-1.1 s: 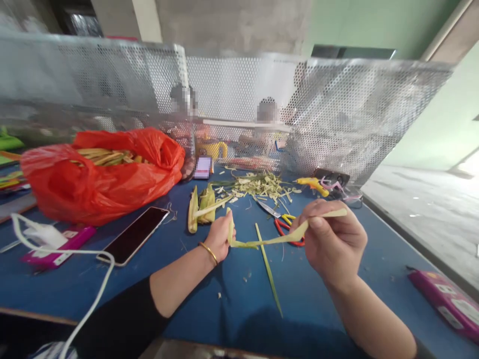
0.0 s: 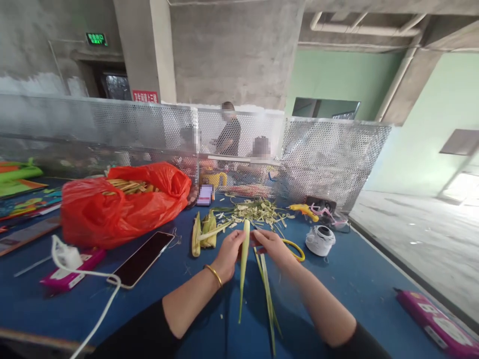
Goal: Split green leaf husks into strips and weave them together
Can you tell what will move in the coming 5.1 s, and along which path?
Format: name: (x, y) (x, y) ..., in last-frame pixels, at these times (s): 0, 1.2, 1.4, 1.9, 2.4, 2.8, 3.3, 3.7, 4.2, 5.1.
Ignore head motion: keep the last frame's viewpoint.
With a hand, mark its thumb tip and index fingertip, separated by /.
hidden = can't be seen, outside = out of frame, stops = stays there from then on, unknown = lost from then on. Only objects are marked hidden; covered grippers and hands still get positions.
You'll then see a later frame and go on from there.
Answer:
narrow green husk leaf: (244, 264) (248, 286) (250, 286) (249, 289) (246, 286) (246, 287) (246, 287) (243, 285) (235, 282) (244, 276)
left hand: (253, 227)/(247, 238) (254, 242)/(250, 242) (255, 245)/(249, 244) (251, 238)/(245, 241) (250, 241)/(247, 243) (250, 243)/(249, 246) (248, 241)/(248, 245) (249, 238)/(246, 247) (243, 236)/(241, 245) (248, 240)/(244, 240)
right hand: (249, 231)/(249, 240) (244, 242)/(249, 242) (244, 243)/(249, 243) (245, 241)/(251, 244) (246, 241)/(250, 244) (243, 241)/(250, 244) (244, 241)/(252, 244) (242, 244)/(249, 248) (236, 248)/(245, 251) (244, 242)/(250, 246)

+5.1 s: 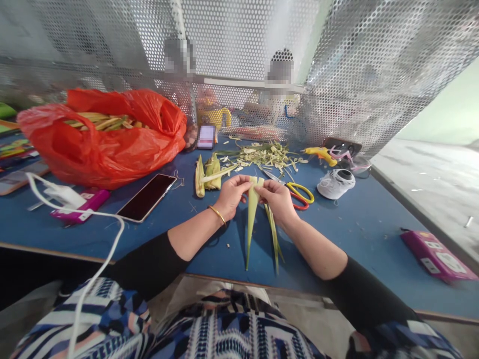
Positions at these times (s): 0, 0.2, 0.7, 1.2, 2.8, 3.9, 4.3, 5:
narrow green husk leaf: (251, 217) (250, 222) (250, 218) (246, 218) (244, 211) (243, 199) (243, 198) (240, 194)
pale yellow-green husk strip: hidden hidden hidden hidden hidden (252, 181) (250, 180) (264, 176)
left hand: (256, 184)/(252, 184) (258, 189)/(256, 188) (253, 181)/(250, 186) (248, 181)/(247, 185) (237, 175)/(235, 180) (248, 175)/(244, 185) (248, 177)/(245, 185) (244, 176)/(242, 184)
right hand: (252, 186)/(258, 191) (257, 183)/(260, 185) (251, 188)/(256, 190) (247, 190)/(254, 191) (238, 203)/(245, 202) (239, 197)/(250, 197) (245, 190)/(250, 195) (251, 189)/(256, 195)

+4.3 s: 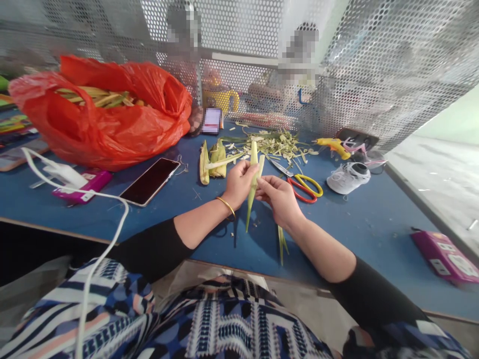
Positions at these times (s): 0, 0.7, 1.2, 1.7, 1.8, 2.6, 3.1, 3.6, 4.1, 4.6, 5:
narrow green husk leaf: (252, 187) (248, 183) (240, 177) (248, 186) (251, 188) (275, 194) (303, 194) (294, 232) stops
pale yellow-green husk strip: (260, 169) (275, 165) (329, 164) (286, 177) (296, 163) hidden hidden hidden hidden hidden hidden
wide pale green husk leaf: (224, 162) (224, 162) (224, 162) (224, 162) (224, 162) (224, 162) (224, 162) (231, 159) (279, 169) (281, 174) (281, 190)
left hand: (257, 165)/(253, 174) (251, 165)/(249, 173) (241, 162)/(239, 170) (251, 169)/(250, 175) (256, 171)/(255, 177) (278, 201)/(275, 205) (285, 193)/(272, 212) (224, 160)/(227, 163) (267, 181)/(263, 179) (274, 187)/(267, 187) (267, 177)/(262, 181)
right hand: (254, 179)/(257, 184) (261, 178)/(266, 184) (320, 167)/(319, 174) (284, 174)/(287, 176) (296, 163)/(297, 164) (290, 162)/(294, 167) (309, 155)/(311, 156) (274, 181)/(274, 182) (266, 175)/(268, 178) (274, 171)/(273, 173) (269, 185)/(266, 185)

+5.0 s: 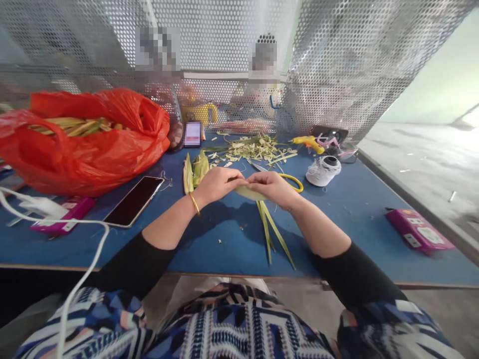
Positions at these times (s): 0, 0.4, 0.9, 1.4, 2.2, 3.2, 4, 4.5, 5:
wide pale green husk leaf: (251, 191) (251, 180) (236, 172) (216, 162) (222, 168) (250, 203) (253, 212) (254, 213) (246, 211)
red and yellow handled scissors: (288, 181) (288, 181) (275, 179) (264, 170) (263, 174) (287, 187) stops
left hand: (246, 180)/(242, 185) (248, 182)/(244, 184) (238, 176)/(235, 176) (228, 160)/(223, 161) (232, 167)/(229, 167) (255, 179)/(254, 183) (248, 179)/(250, 181) (250, 181)/(250, 184) (249, 175)/(248, 181)
right hand: (246, 188)/(245, 188) (256, 176)/(257, 176) (283, 186)/(281, 177) (258, 179)/(256, 172) (254, 176)/(254, 181) (250, 173)/(256, 175) (246, 178)/(252, 179) stops

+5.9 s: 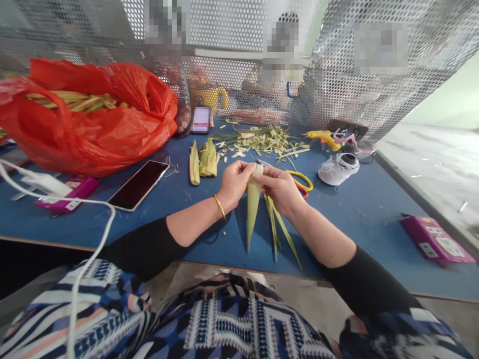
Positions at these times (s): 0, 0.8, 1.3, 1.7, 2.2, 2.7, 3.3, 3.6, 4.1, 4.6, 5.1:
wide pale green husk leaf: (253, 201) (259, 203) (256, 201) (254, 203) (254, 200) (248, 196) (236, 174) (229, 177) (228, 184) (231, 186) (240, 191)
pale tapered husk strip: hidden hidden hidden hidden hidden (259, 169) (289, 184) (290, 189) (266, 191) (278, 185) hidden
left hand: (254, 164)/(253, 172) (261, 170)/(259, 176) (256, 167)/(254, 172) (253, 168)/(250, 174) (250, 164)/(248, 171) (244, 161)/(242, 168) (230, 155)/(229, 161) (227, 150)/(225, 157) (238, 156)/(234, 161) (238, 160)/(235, 163) (246, 164)/(244, 166)
right hand: (252, 175)/(258, 176) (260, 167)/(264, 171) (254, 173)/(261, 176) (255, 174)/(262, 178) (253, 178)/(259, 182) (254, 175)/(261, 183) (291, 186)/(293, 191) (291, 160)/(294, 171) (259, 177)/(265, 179) (266, 170)/(271, 172) (299, 149)/(300, 155)

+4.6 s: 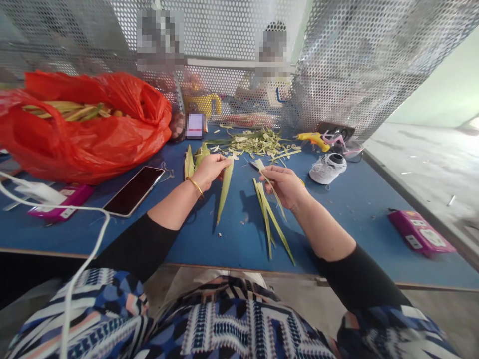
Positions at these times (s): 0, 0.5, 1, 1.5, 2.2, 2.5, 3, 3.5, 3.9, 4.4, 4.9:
wide pale green husk leaf: (225, 188) (234, 192) (245, 205) (243, 207) (240, 211) (239, 209) (236, 199) (222, 183) (245, 185) (248, 180) (251, 175)
thin husk sliver: hidden hidden hidden hidden hidden hidden (243, 185) (358, 293) hidden hidden hidden
left hand: (232, 163)/(229, 166) (239, 167)/(238, 168) (253, 177)/(252, 179) (253, 177)/(252, 181) (251, 176)/(251, 183) (251, 174)/(252, 182) (238, 165)/(240, 171) (219, 157)/(222, 162) (234, 161)/(233, 165) (250, 165)/(254, 171) (249, 165)/(252, 170)
right hand: (258, 172)/(263, 173) (289, 151)/(290, 156) (251, 173)/(256, 176) (253, 173)/(258, 177) (249, 175)/(257, 179) (255, 175)/(259, 179) (251, 183)/(254, 187) (365, 253)/(327, 219) (302, 142)/(300, 149) (245, 180)/(249, 193) (250, 184)/(247, 176)

